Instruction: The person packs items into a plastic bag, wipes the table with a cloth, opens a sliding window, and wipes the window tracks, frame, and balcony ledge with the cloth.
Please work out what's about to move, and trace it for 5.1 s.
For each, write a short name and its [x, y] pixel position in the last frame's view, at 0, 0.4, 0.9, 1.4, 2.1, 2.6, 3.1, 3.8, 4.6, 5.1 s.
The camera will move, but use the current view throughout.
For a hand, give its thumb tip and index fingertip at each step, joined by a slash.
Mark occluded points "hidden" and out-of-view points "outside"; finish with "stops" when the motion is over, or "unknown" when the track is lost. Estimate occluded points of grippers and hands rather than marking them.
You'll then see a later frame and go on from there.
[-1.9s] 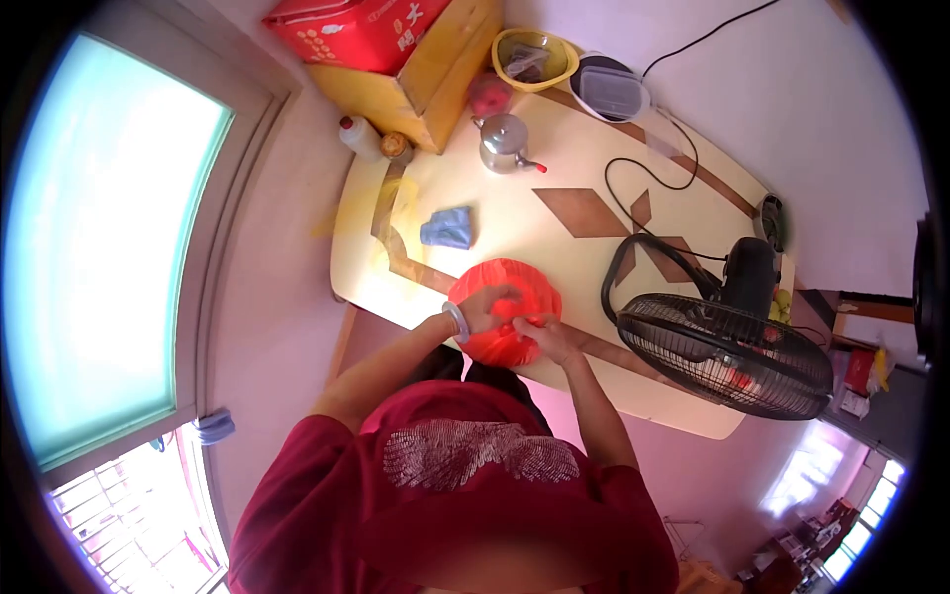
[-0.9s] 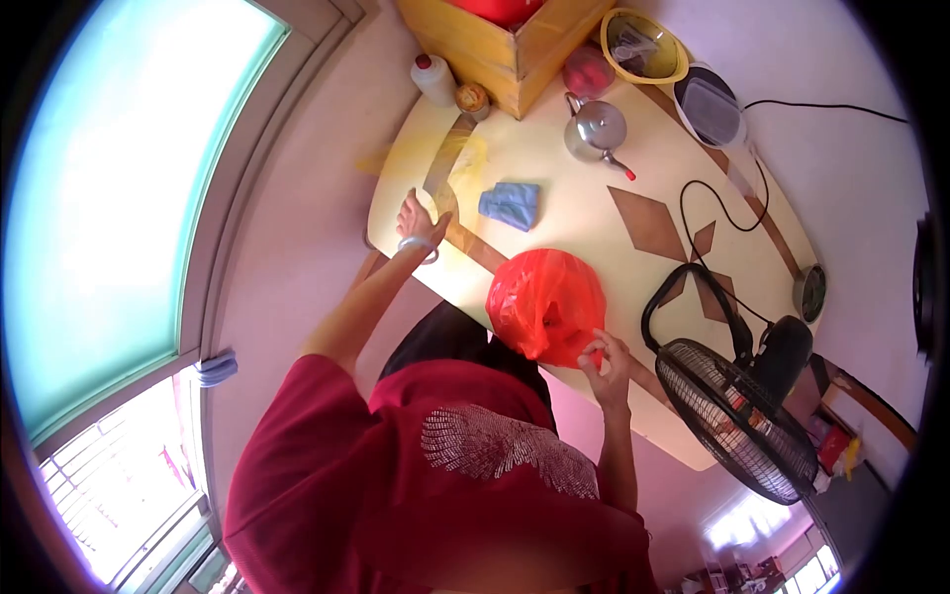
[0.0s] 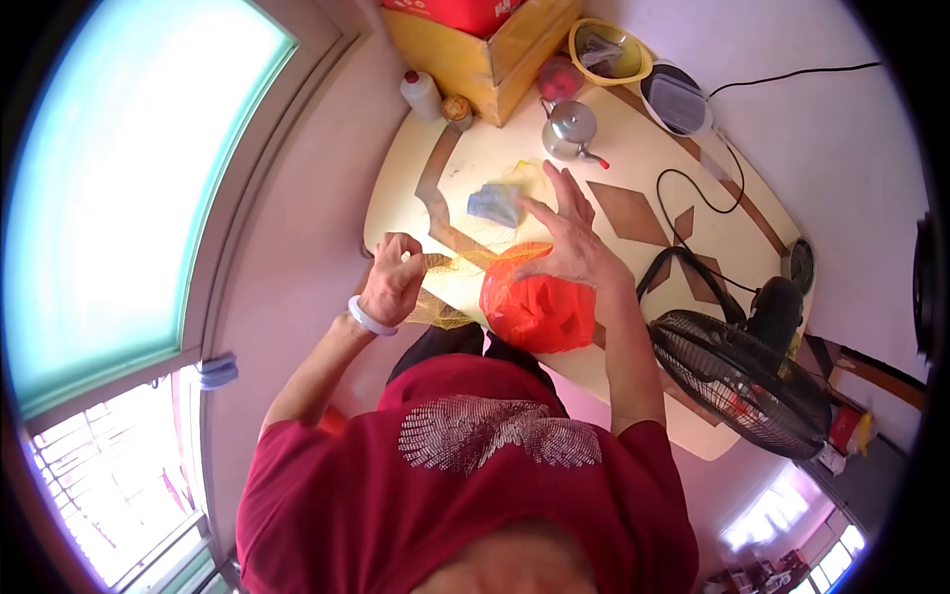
yellow mesh net: [475, 252] [497, 263] [510, 255] [520, 276] [550, 253] [548, 292] [546, 287] hidden hidden hidden
left hand: [419, 270]/[421, 270] [458, 291]/[432, 234] [499, 323]/[509, 295] [466, 283]/[496, 267] [570, 289]/[566, 246] [518, 307]/[516, 297] [539, 317]/[534, 314] [554, 341]/[573, 324] [535, 316]/[546, 304] [532, 290]/[526, 282]
right hand: [524, 266]/[523, 199] [570, 235]/[535, 228] [619, 229]/[614, 206] [567, 303]/[592, 210] [591, 274]/[592, 248] [566, 288]/[564, 274] [563, 302]/[568, 300] [539, 311]/[541, 305] [544, 324]/[543, 319] [539, 323]/[534, 321]

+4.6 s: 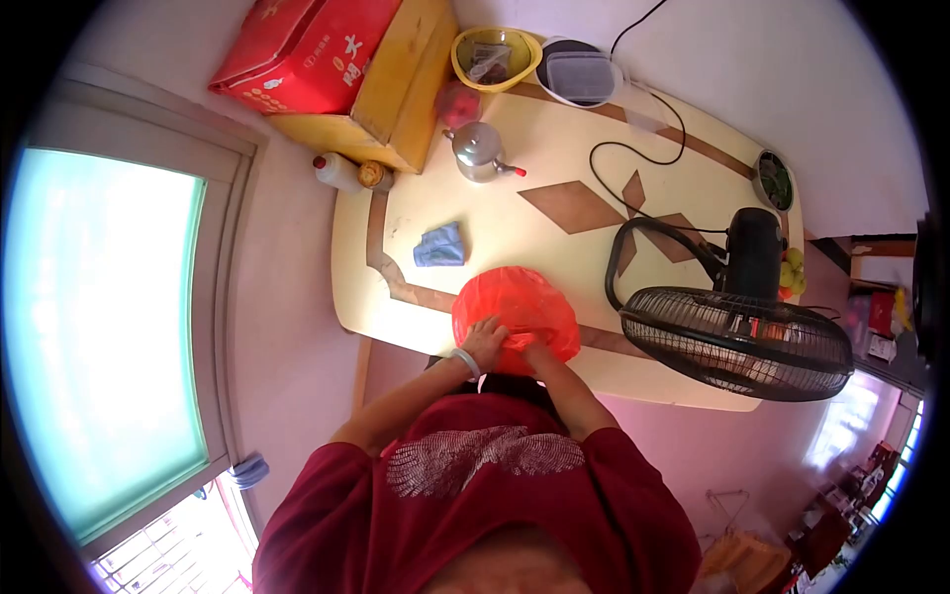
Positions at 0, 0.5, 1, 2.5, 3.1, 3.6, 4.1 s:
left hand: [500, 345]/[507, 330] [494, 319]/[487, 313] [495, 317]/[490, 312] [505, 326]/[505, 319] [511, 337]/[511, 328] [509, 308]/[519, 318] [467, 293]/[464, 302]
right hand: [521, 345]/[520, 340] [513, 348]/[509, 346] [584, 358]/[583, 346] [497, 306]/[513, 326] [518, 332]/[514, 334] [515, 327]/[517, 323] [553, 345]/[561, 348]

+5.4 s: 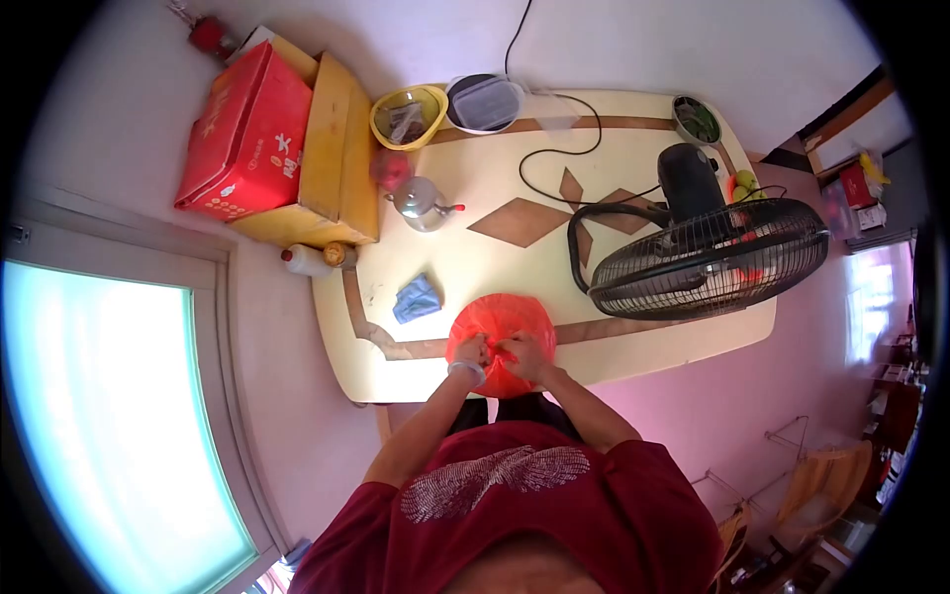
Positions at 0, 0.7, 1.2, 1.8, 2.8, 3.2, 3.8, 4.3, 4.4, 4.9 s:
red plastic bag: [502, 342] [501, 342] [499, 339] [500, 340] [453, 306] [429, 121] [418, 123] stops
left hand: [482, 335]/[487, 339] [492, 354]/[500, 345] [491, 338]/[495, 335] [490, 334]/[489, 335] [417, 295]/[424, 281] [386, 103]/[392, 92] [401, 99]/[403, 91] [403, 110]/[400, 94] [414, 105]/[407, 83] [494, 280]/[469, 265]
right hand: [502, 359]/[499, 348] [507, 363]/[495, 361] [500, 334]/[502, 332] [508, 359]/[512, 356] [532, 263]/[539, 255] [494, 263]/[522, 224] stops

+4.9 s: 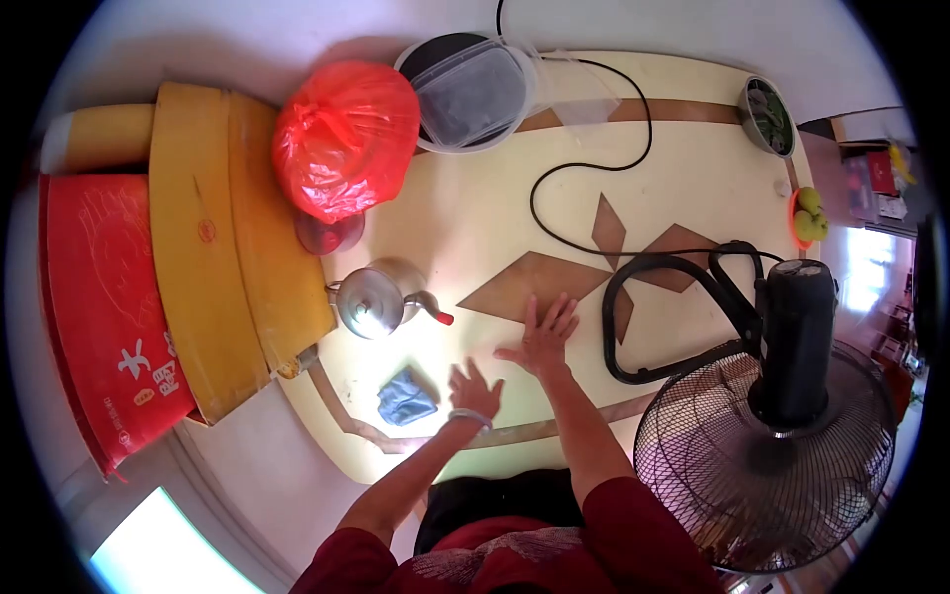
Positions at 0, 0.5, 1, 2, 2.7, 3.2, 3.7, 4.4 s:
clear plastic lid: [576, 91] [576, 91] [575, 87] [467, 87] [475, 95] stops
left hand: [503, 384]/[466, 358] [509, 342]/[430, 328] [508, 338]/[428, 329] [507, 339]/[426, 328] [507, 339]/[426, 328] [509, 339]/[426, 327] [507, 340]/[424, 331] [473, 467]/[472, 458]
right hand: [499, 354]/[537, 297] [561, 197]/[570, 188] [587, 122]/[590, 121] [501, 85]/[491, 72] [548, 93]/[553, 95] [531, 107]/[528, 113] [517, 224]/[516, 217] [404, 409]/[385, 406]

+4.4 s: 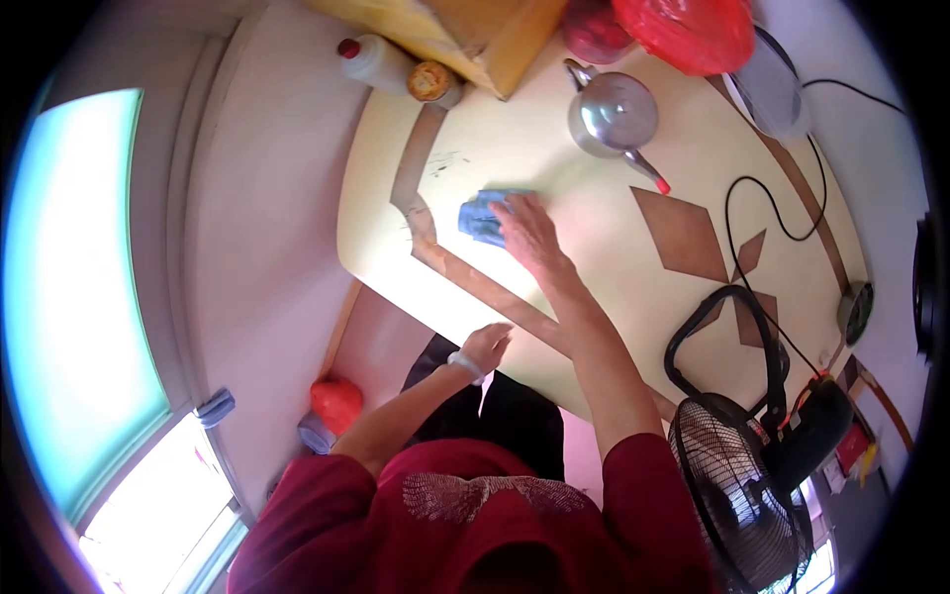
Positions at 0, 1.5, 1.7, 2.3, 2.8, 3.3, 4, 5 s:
light blue cloth: [494, 217] [406, 280] [421, 283] [646, 510] [637, 430] [708, 452] [695, 519] [776, 477]
left hand: [507, 337]/[511, 328] [394, 401]/[396, 392] [397, 410]/[398, 402] [515, 496]/[518, 487] [573, 491]/[577, 483] [646, 496]/[648, 486] [696, 526]/[699, 517] [717, 555]/[716, 551]
right hand: [505, 227]/[495, 207] [389, 306]/[389, 299] [417, 313]/[414, 307] [643, 518]/[647, 516] [634, 454]/[638, 448] [707, 472]/[712, 466] [693, 526]/[701, 519] [779, 483]/[780, 478]

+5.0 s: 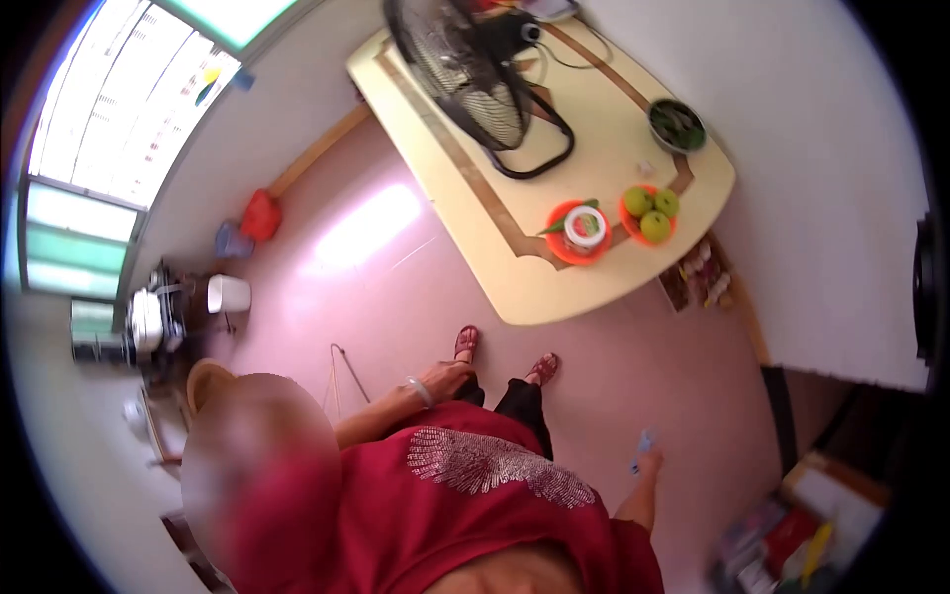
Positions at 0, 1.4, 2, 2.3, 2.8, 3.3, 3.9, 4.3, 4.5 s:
light blue cloth: [643, 448] [260, 274] [257, 176] [239, 154] [255, 106] [291, 67] [296, 81] [284, 53] [277, 50]
folded darker blue cloth: [242, 79] [242, 79] [242, 79] [242, 79] [240, 77] [244, 75] [317, 21] [309, 26] [309, 26]
left hand: [468, 379]/[470, 375] [251, 273]/[254, 269] [256, 175]/[254, 169] [235, 156]/[240, 147] [226, 80]/[223, 74] [234, 69]/[235, 65] [297, 23]/[302, 18] [222, 38]/[211, 38] [222, 42]/[221, 39]
right hand: [646, 448]/[649, 446] [328, 261]/[332, 258] [265, 172]/[261, 181] [246, 149]/[245, 158] [261, 96]/[256, 101] [290, 65]/[291, 67] [298, 76]/[299, 80] [286, 47]/[286, 51] [281, 41]/[281, 45]

